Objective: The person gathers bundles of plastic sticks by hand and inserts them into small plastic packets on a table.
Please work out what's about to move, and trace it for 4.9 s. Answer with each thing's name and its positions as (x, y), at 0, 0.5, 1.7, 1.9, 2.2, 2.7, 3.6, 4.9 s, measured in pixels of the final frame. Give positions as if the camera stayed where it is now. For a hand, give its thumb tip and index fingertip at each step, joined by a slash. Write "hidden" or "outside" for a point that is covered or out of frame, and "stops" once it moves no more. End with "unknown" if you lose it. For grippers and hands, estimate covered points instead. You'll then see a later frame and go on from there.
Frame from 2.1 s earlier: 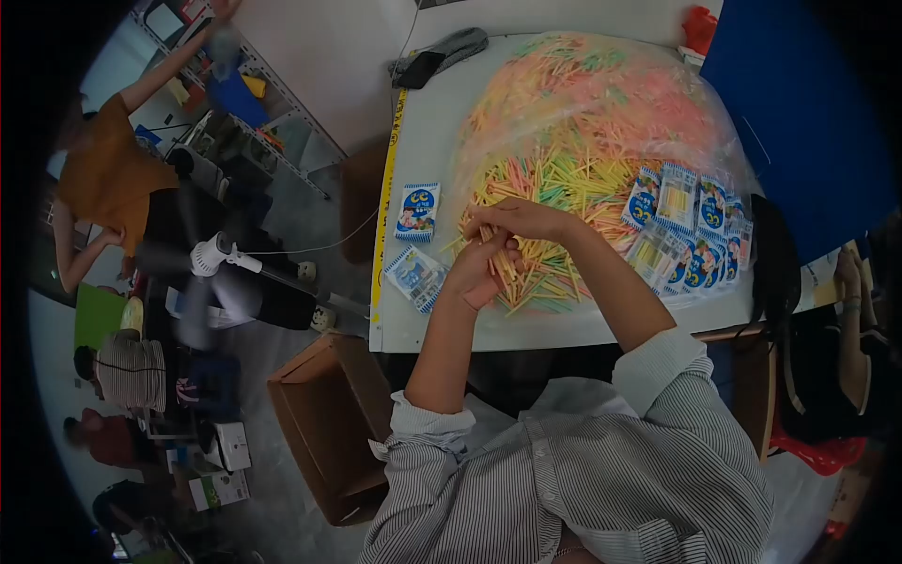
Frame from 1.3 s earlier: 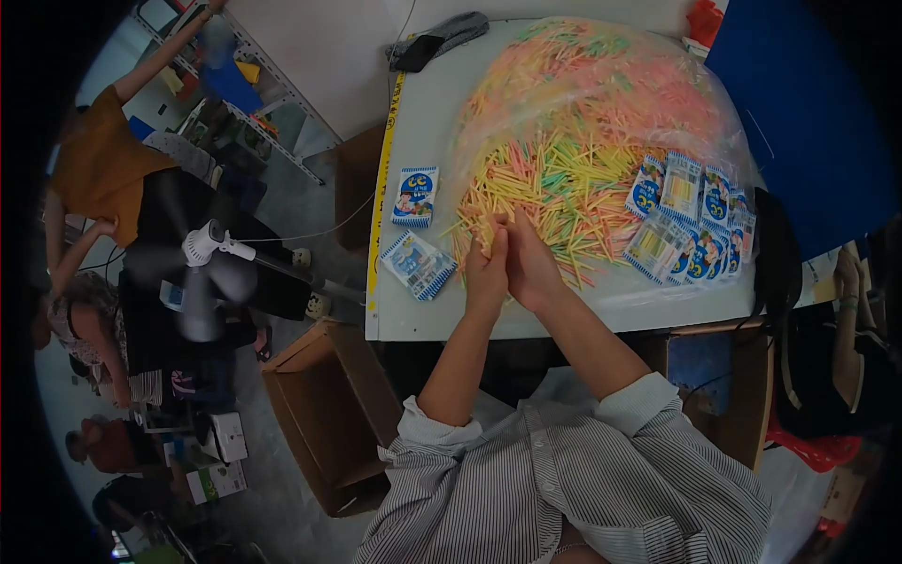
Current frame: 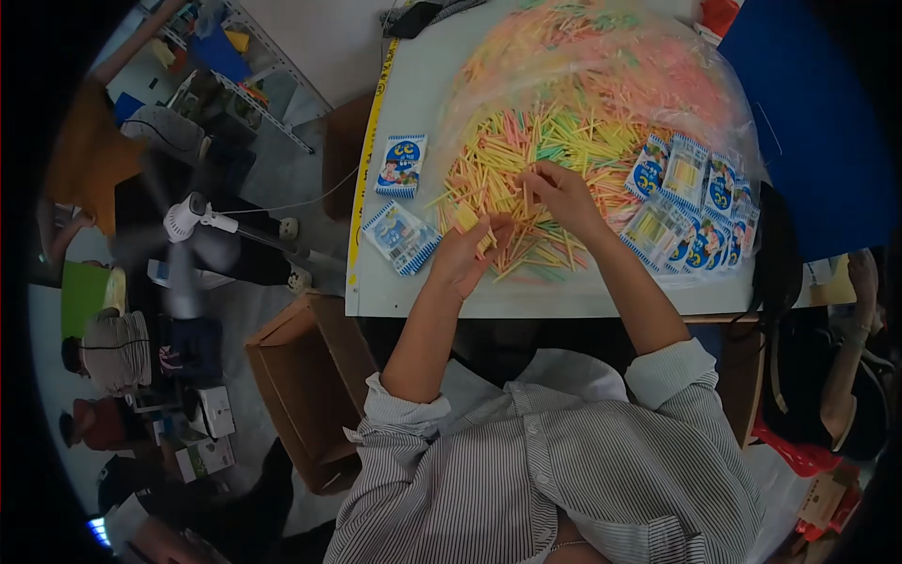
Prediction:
bundle of colorful plastic sticks: (475, 228) (497, 176) (453, 265) (454, 271) (484, 318) stops
left hand: (489, 218)/(497, 211) (497, 164)/(501, 152) (468, 258)/(478, 240) (467, 269)/(474, 254) (489, 307)/(508, 306) (494, 314)/(510, 310) (494, 322)/(504, 316) (489, 324)/(497, 316)
right hand: (523, 180)/(522, 185) (534, 162)/(491, 162) (527, 243)/(486, 258) (510, 254)/(469, 267) (505, 259)/(465, 271) (492, 302)/(490, 298) (489, 309)/(490, 306) (484, 315)/(483, 311)

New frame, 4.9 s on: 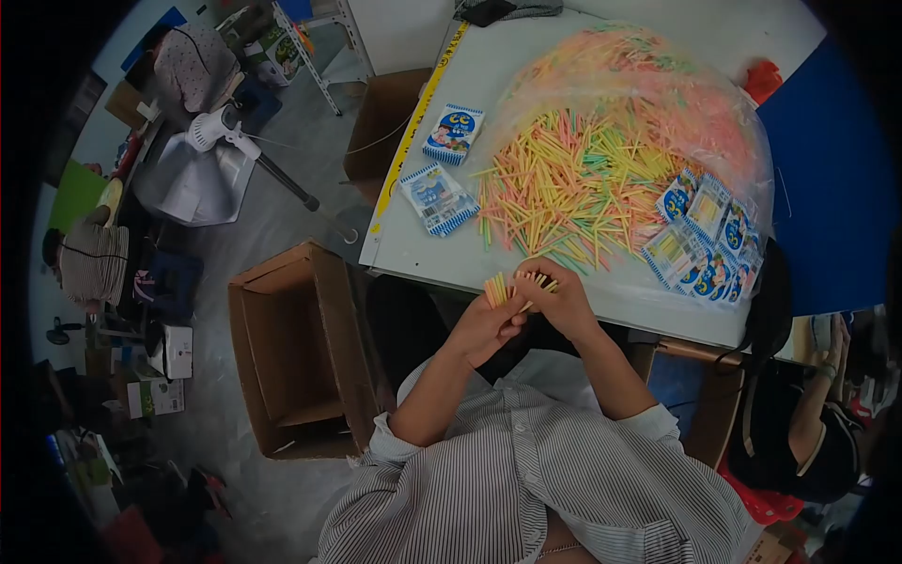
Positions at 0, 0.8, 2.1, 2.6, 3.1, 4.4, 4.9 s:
bundle of colorful plastic sticks: (513, 289) (526, 306) (522, 310) (526, 307) (526, 288) (540, 239) (513, 222)
left hand: (521, 294)/(528, 290) (534, 311)/(544, 307) (532, 317)/(541, 314) (535, 311)/(545, 309) (536, 293)/(545, 297) (556, 247)/(563, 246) (445, 234)/(446, 219)
right hand: (520, 283)/(517, 281) (530, 296)/(526, 297) (525, 302)/(522, 300) (524, 297)/(519, 297) (532, 274)/(526, 261) (540, 225)/(528, 244) (500, 221)/(495, 231)

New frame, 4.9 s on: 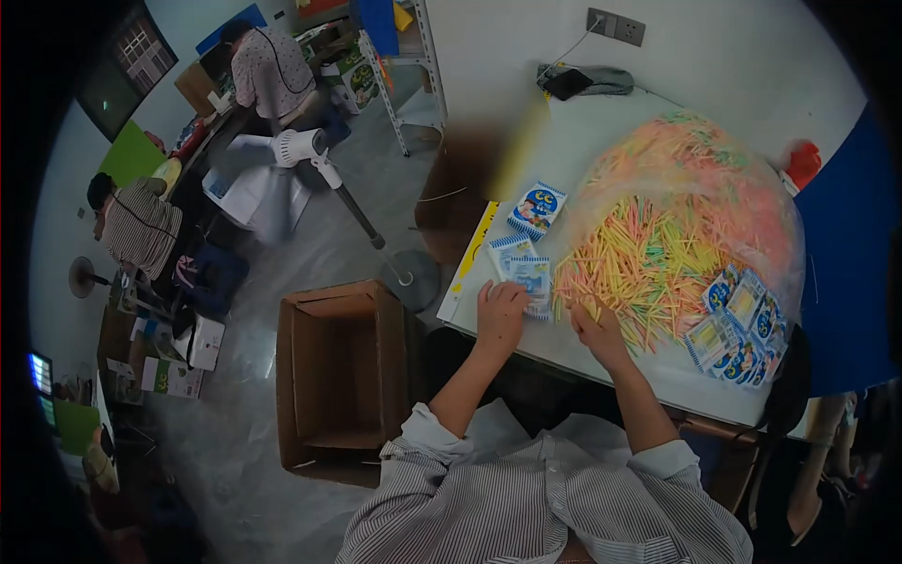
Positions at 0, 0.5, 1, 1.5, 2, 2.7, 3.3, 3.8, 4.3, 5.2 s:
bundle of colorful plastic sticks: (588, 306) (588, 305) hidden hidden hidden hidden (610, 327) (617, 344) hidden hidden
blue and white plastic packet: (528, 285) (531, 326) (532, 375) (532, 352) (548, 326) (572, 314) (557, 319) (577, 325) (605, 351) (623, 329)
left hand: (523, 305)/(526, 292) (557, 330)/(552, 326) (525, 373)/(518, 366) (518, 374)/(497, 370) (532, 350)/(526, 345) (555, 355)/(540, 342) (580, 342)/(576, 330) (589, 328)/(584, 322) (617, 341)/(610, 341) (651, 330)/(641, 313)
right hand: (578, 304)/(571, 311) (589, 316)/(595, 292) (550, 322)/(554, 307) (570, 325)/(573, 318) (551, 354)/(556, 352) (582, 321)/(591, 317) (594, 327)/(598, 320) (608, 353)/(620, 333) (628, 363)/(627, 338) (660, 335)/(655, 325)

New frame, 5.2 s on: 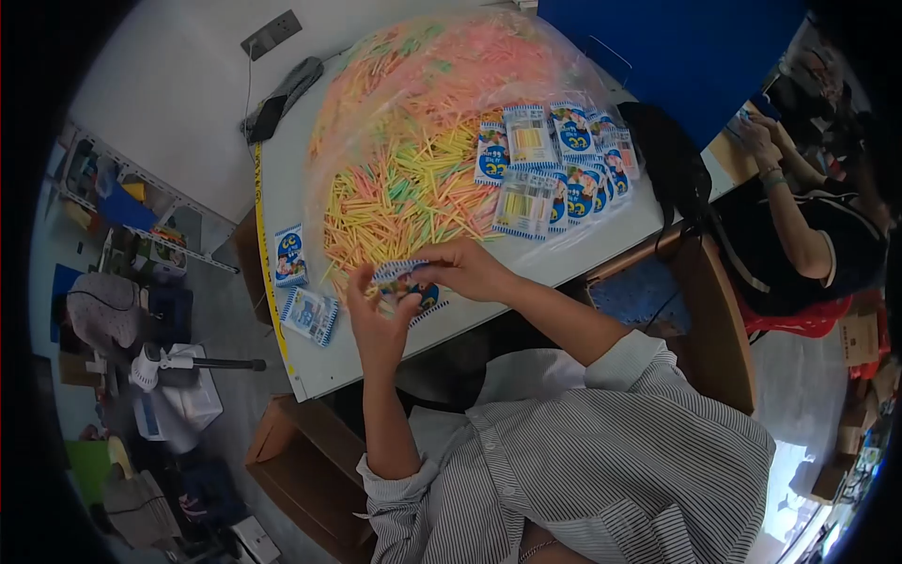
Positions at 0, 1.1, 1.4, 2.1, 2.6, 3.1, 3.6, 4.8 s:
blue and white plastic packet: (409, 289) (548, 110) (553, 120) stops
left hand: (399, 285)/(384, 276) (377, 318)/(369, 310) (349, 260)/(361, 257) (355, 200)/(351, 202) (327, 194)/(336, 186) (382, 266)/(346, 243) (391, 245)/(360, 233) (374, 226)/(372, 215)
right hand: (418, 277)/(410, 270) (537, 91)/(549, 79) (353, 218)/(353, 203) (360, 204)/(357, 207) (363, 210)/(349, 182) (429, 200)/(425, 186) (447, 218)/(442, 210) (391, 202)/(369, 214)

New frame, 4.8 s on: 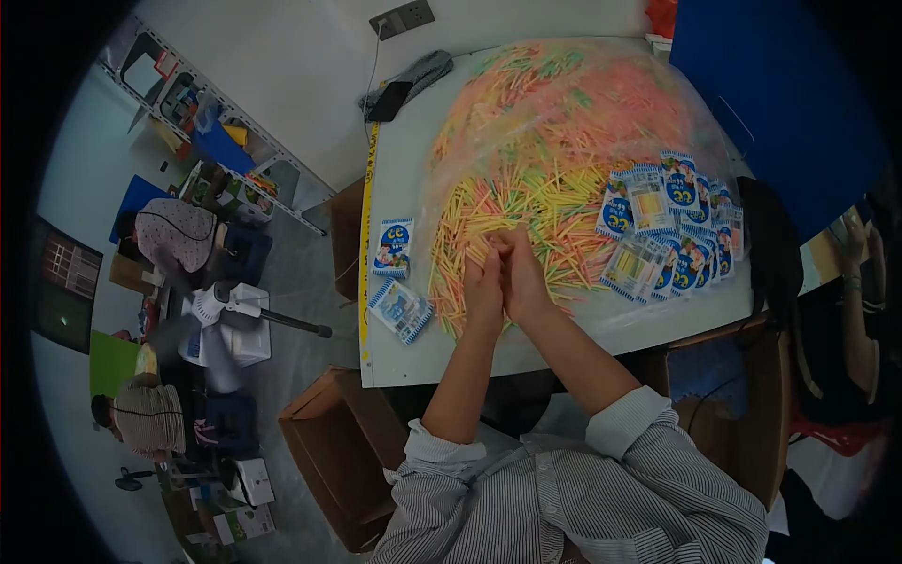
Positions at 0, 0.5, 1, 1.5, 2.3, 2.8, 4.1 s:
bundle of colorful plastic sticks: (493, 248) (487, 318) (502, 291) (485, 292) (489, 320) (443, 350) (476, 378)
left hand: (493, 250)/(493, 238) (477, 297)/(486, 295) (499, 270)/(510, 267) (476, 277)/(492, 267) (494, 309)/(503, 295) (443, 335)/(453, 330) (482, 374)/(498, 369)
right hand: (516, 231)/(492, 237) (559, 249)/(571, 237) (528, 255)/(530, 258) (489, 290)/(491, 283) (484, 249)/(467, 234) (472, 273)/(477, 267) (467, 335)/(449, 344)

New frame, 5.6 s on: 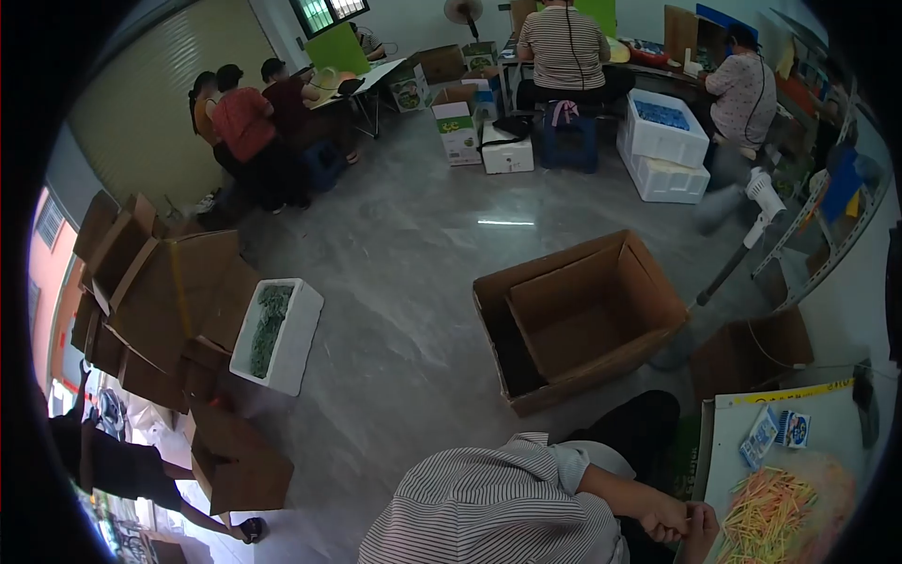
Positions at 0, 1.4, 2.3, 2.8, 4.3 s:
bundle of colorful plastic sticks: hidden hidden (734, 496) (726, 531) (722, 530)
left hand: (689, 535)/(678, 535) (719, 545)/(715, 545) (734, 506)/(726, 515) (724, 536)/(718, 544) (718, 535)/(713, 541)
right hand: (733, 511)/(709, 499) (736, 521)/(725, 518) (732, 533)/(741, 520) (731, 539)/(727, 538) (730, 535)/(731, 529)

